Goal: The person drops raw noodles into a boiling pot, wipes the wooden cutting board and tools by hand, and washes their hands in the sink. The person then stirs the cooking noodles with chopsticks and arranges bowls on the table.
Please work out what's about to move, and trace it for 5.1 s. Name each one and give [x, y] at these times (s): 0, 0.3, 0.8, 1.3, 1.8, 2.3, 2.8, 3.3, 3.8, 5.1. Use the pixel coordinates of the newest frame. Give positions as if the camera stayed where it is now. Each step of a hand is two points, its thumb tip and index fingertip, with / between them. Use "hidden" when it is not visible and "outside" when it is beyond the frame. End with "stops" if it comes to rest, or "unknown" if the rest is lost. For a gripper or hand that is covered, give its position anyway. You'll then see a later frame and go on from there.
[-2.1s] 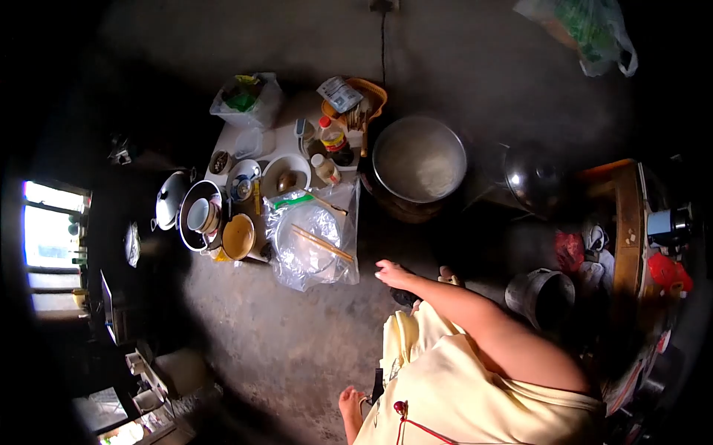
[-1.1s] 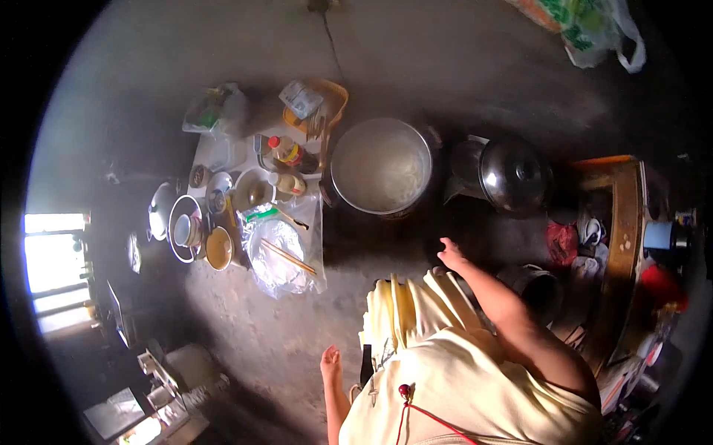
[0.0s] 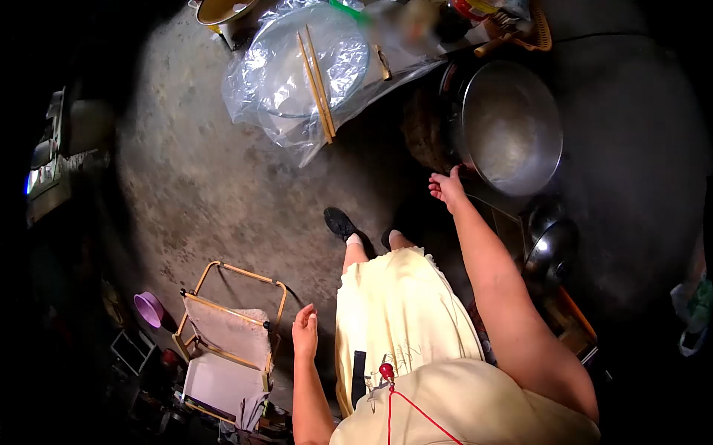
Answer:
right hand: [434, 175]/[455, 167] [433, 166]/[445, 162] [446, 182]/[467, 176] [451, 188]/[464, 180] [420, 249]/[420, 241] [366, 252]/[358, 233] [259, 132]/[266, 137] outside outside outside/[237, 5]

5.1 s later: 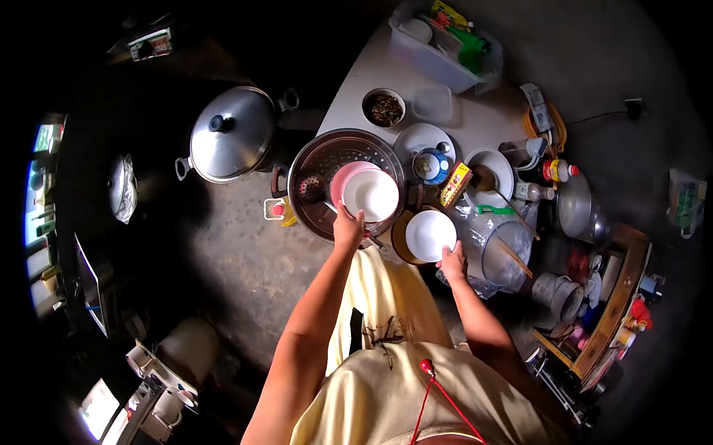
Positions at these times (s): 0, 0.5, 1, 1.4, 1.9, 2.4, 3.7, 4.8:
white bowl with pink rim: [370, 195] [372, 195] [355, 256] [432, 305] [495, 369] [512, 374] [568, 284] [564, 273]
left hand: [362, 214]/[343, 203] [355, 206]/[351, 198] [333, 269]/[335, 256] [389, 304]/[386, 285] [431, 321]/[431, 308] [532, 343]/[536, 332] [570, 295]/[562, 287] [568, 283]/[558, 271]
right hand: [445, 245]/[449, 246] [442, 244]/[451, 249] [386, 271]/[389, 252] [442, 320]/[433, 304] [504, 368]/[502, 363] [515, 380]/[514, 376] [561, 261]/[563, 247] [576, 242]/[577, 241]

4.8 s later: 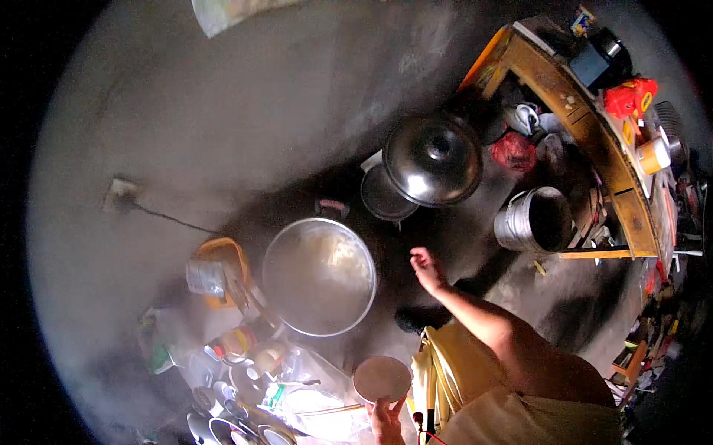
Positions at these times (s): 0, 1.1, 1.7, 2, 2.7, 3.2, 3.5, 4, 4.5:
white bowl with pink rim: [381, 380] [457, 290] [493, 243] [459, 315] outside outside outside outside outside
steel lid with black knob: [432, 159] [509, 197] [597, 200] [574, 196] [435, 338] [310, 423] [289, 411] [283, 407] [282, 405]
left hand: [387, 398]/[373, 385] [469, 290]/[461, 284] [504, 267]/[484, 260] [472, 336]/[460, 322] outside outside outside outside outside
right hand: [411, 257]/[412, 250] [551, 188]/[555, 167] [629, 191]/[630, 186] [599, 179]/[601, 164] [452, 371]/[445, 351] outside/[283, 430] [272, 430]/[258, 410] [271, 425]/[257, 406] [344, 418]/[340, 421]

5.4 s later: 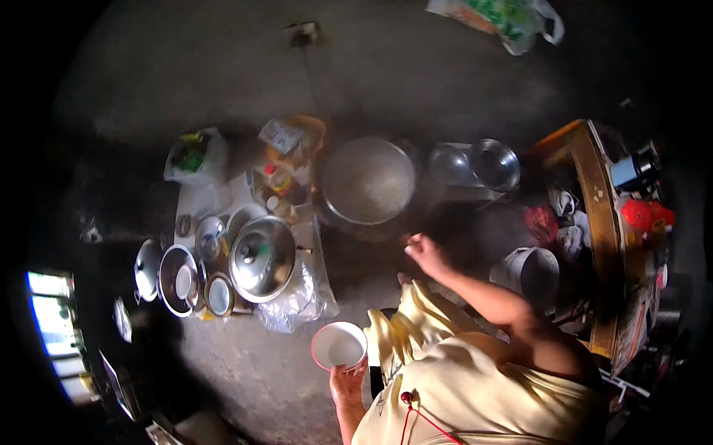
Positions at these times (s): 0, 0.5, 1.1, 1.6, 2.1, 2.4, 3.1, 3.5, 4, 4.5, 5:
white bowl with pink rim: [339, 347] [404, 284] [453, 176] [448, 164] [450, 160] [455, 161] stops
pair of wooden chopsticks: [412, 241] [466, 185] [486, 201] [521, 237] [515, 206] [528, 191] [533, 206] [473, 195] [331, 200] [255, 129] [263, 157]
small steel bowl: [450, 166] [450, 165] [469, 198] [522, 199] [506, 176] [521, 160] [506, 189] [438, 205] [264, 193] [237, 139] [252, 172]
left hand: [342, 365]/[343, 353] [404, 304]/[400, 294] [458, 187]/[445, 183] [451, 176]/[450, 175] [454, 171]/[452, 171] [457, 172]/[456, 172] [454, 211]/[448, 209] [408, 297]/[397, 286] [370, 392]/[363, 391] [345, 368]/[333, 366] [251, 270]/[238, 263]
right hand: [408, 247]/[411, 244] [462, 185]/[465, 196] [486, 203]/[484, 206] [525, 216]/[523, 220] [520, 185]/[519, 188] [532, 167]/[533, 171] [523, 185]/[523, 193] [459, 191]/[467, 194] [294, 185]/[303, 185] [250, 131]/[257, 129] [264, 164]/[267, 163]

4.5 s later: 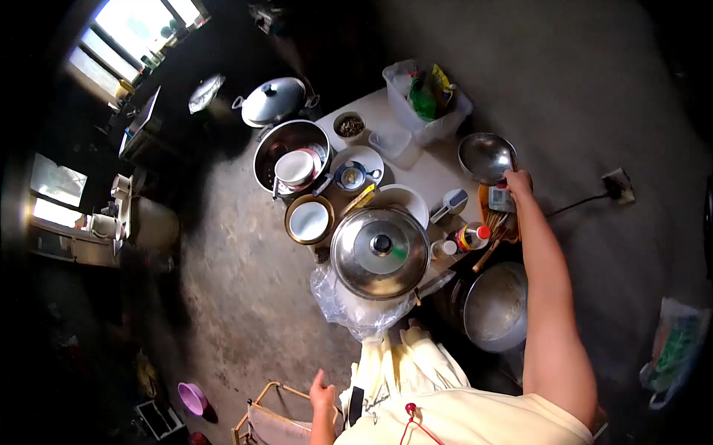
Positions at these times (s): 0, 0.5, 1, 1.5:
steel lid with black knob: [380, 253] [380, 253] [381, 247] [339, 265]
pair of wooden chopsticks: [509, 178] [473, 181] [447, 228] [412, 286]
small steel bowl: [487, 158] [451, 175] [457, 173] [457, 173]
left hand: [332, 386]/[325, 373] [377, 278]/[374, 259] [388, 249]/[389, 236] [335, 272]/[333, 258]
right hand: [505, 172]/[508, 177] [467, 186]/[469, 188] [485, 206]/[482, 215] [414, 295]/[422, 290]

